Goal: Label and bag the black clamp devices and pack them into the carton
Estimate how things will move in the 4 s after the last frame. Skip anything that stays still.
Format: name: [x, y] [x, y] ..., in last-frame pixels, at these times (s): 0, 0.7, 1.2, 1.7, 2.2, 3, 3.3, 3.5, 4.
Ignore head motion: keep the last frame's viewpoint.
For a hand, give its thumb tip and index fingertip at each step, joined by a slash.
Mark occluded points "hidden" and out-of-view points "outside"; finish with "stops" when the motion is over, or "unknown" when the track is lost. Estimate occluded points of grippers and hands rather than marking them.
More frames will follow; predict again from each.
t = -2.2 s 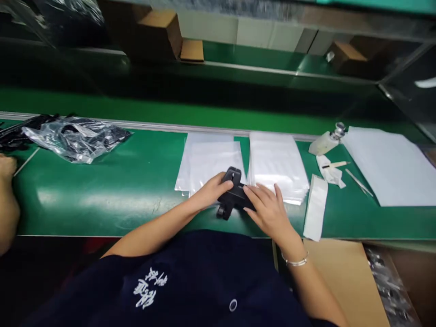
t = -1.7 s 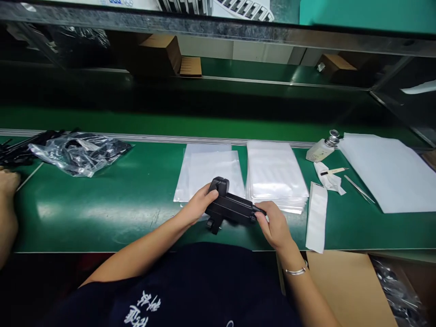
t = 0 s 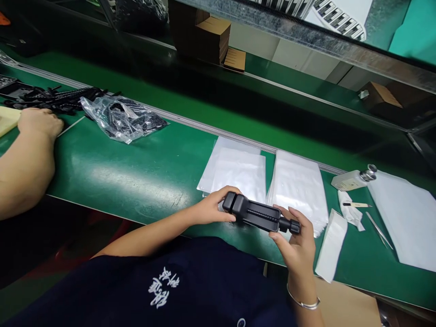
black clamp device: [258, 215] [263, 218] [266, 221] [254, 215] [257, 217] [253, 216] [244, 213] stops
right hand: [270, 229]/[286, 208] [325, 239]/[318, 231] [274, 235]/[279, 216] [264, 229]/[274, 206] [268, 232]/[284, 209] [265, 231]/[280, 207] [259, 228]/[273, 203] [258, 228]/[263, 202] [280, 233]/[277, 220]

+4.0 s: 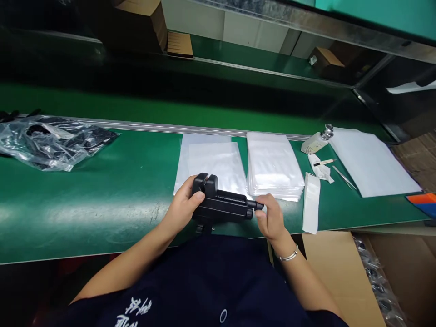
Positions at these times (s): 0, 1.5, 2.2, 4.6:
black clamp device: [221, 203] [227, 200] [236, 189] [244, 198]
left hand: [205, 192]/[206, 180] [219, 193]/[213, 176] [217, 181]/[217, 169] [237, 184]/[241, 170]
right hand: [259, 210]/[255, 199] [265, 200]/[258, 191] [261, 187]/[259, 187] [255, 197]/[245, 188]

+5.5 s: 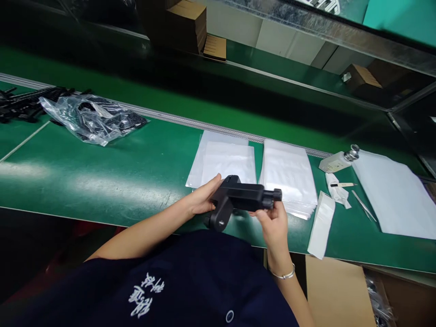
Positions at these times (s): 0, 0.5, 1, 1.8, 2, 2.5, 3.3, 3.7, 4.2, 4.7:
black clamp device: [240, 198] [227, 197] [234, 194] [244, 187] [234, 182] [234, 182] [234, 182] [234, 182] [241, 189] [244, 203]
white strip of barcode labels: [322, 225] [322, 225] [317, 230] [318, 227] [293, 231] [273, 237] [256, 233] [292, 202] [330, 212] [330, 209]
small barcode label: hidden hidden hidden [335, 202] [300, 213] [287, 213] [294, 231] [335, 205] [350, 213] [253, 207]
right hand: [255, 208]/[259, 199] [290, 224]/[295, 205] [320, 257]/[320, 256] [336, 216]/[329, 216] [314, 230]/[310, 230] [293, 216]/[288, 222] [290, 222]/[288, 223] [319, 226]/[320, 210] [334, 218]/[347, 217] [264, 205]/[264, 211]

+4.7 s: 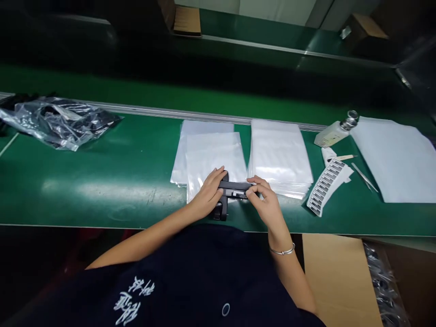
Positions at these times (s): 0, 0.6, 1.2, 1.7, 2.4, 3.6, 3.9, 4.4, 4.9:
black clamp device: [232, 191] [226, 189] [226, 190] [226, 190] [237, 192] [270, 179] [267, 176] [247, 185] [241, 187]
small barcode label: [239, 193] [231, 192] [231, 193] [229, 193] hidden [272, 185] [267, 182] hidden hidden
left hand: [222, 187]/[227, 172] [220, 188]/[227, 174] [220, 189]/[228, 174] [220, 192]/[227, 178] [225, 205]/[229, 199] [214, 193]/[212, 191] [198, 195]/[207, 195] [202, 188]/[199, 195] [199, 179]/[193, 184]
right hand: [250, 190]/[251, 196] [237, 189]/[238, 195] [236, 188]/[239, 195] [235, 189]/[238, 195] [245, 196]/[243, 182] [281, 201]/[321, 190] [277, 196]/[316, 185] [270, 183]/[283, 168] [264, 182]/[275, 170]

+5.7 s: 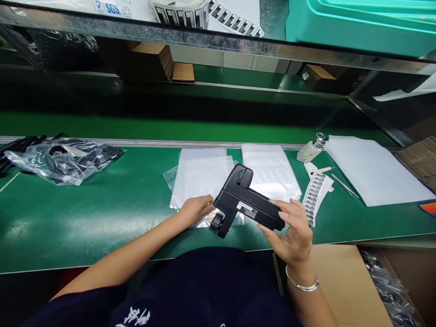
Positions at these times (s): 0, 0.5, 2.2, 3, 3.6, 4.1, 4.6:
black clamp device: [245, 202] [250, 211] [250, 212] [277, 221] [243, 213] [234, 217] [208, 211]
small barcode label: [247, 210] [257, 202] hidden hidden [245, 210] [234, 211] hidden
clear plastic bag: [203, 188] hidden [209, 190] [208, 190] [186, 192] [193, 194] [217, 212]
right hand: [261, 221]/[276, 217] [272, 214]/[288, 199] [270, 209]/[275, 194] [275, 209]/[266, 196] [256, 217]/[260, 206] [246, 216]/[249, 206] [218, 217]/[215, 201]

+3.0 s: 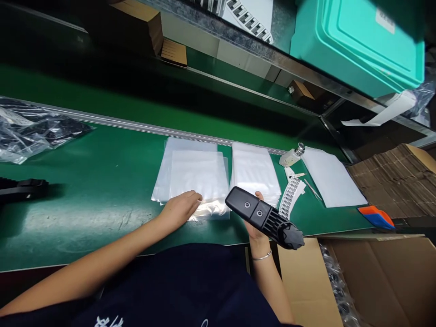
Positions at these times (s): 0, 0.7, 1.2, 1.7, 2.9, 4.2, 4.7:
black clamp device: [263, 217] [232, 208] [222, 213] [199, 205] [252, 237] [349, 322] hidden
small barcode label: hidden [234, 205] [223, 206] hidden hidden hidden hidden
clear plastic bag: [198, 184] [175, 184] [184, 186] [210, 206] [256, 232] [351, 321] hidden
left hand: [198, 202]/[200, 205] [198, 197]/[198, 201] [201, 206]/[201, 211] [252, 241]/[251, 241] [242, 248]/[262, 212] [266, 248]/[274, 248] [265, 246]/[275, 247]
right hand: [263, 206]/[254, 194] [244, 212]/[249, 203] [235, 212]/[238, 202] [209, 211]/[207, 195] [251, 249]/[255, 240] [338, 303]/[341, 309] unknown

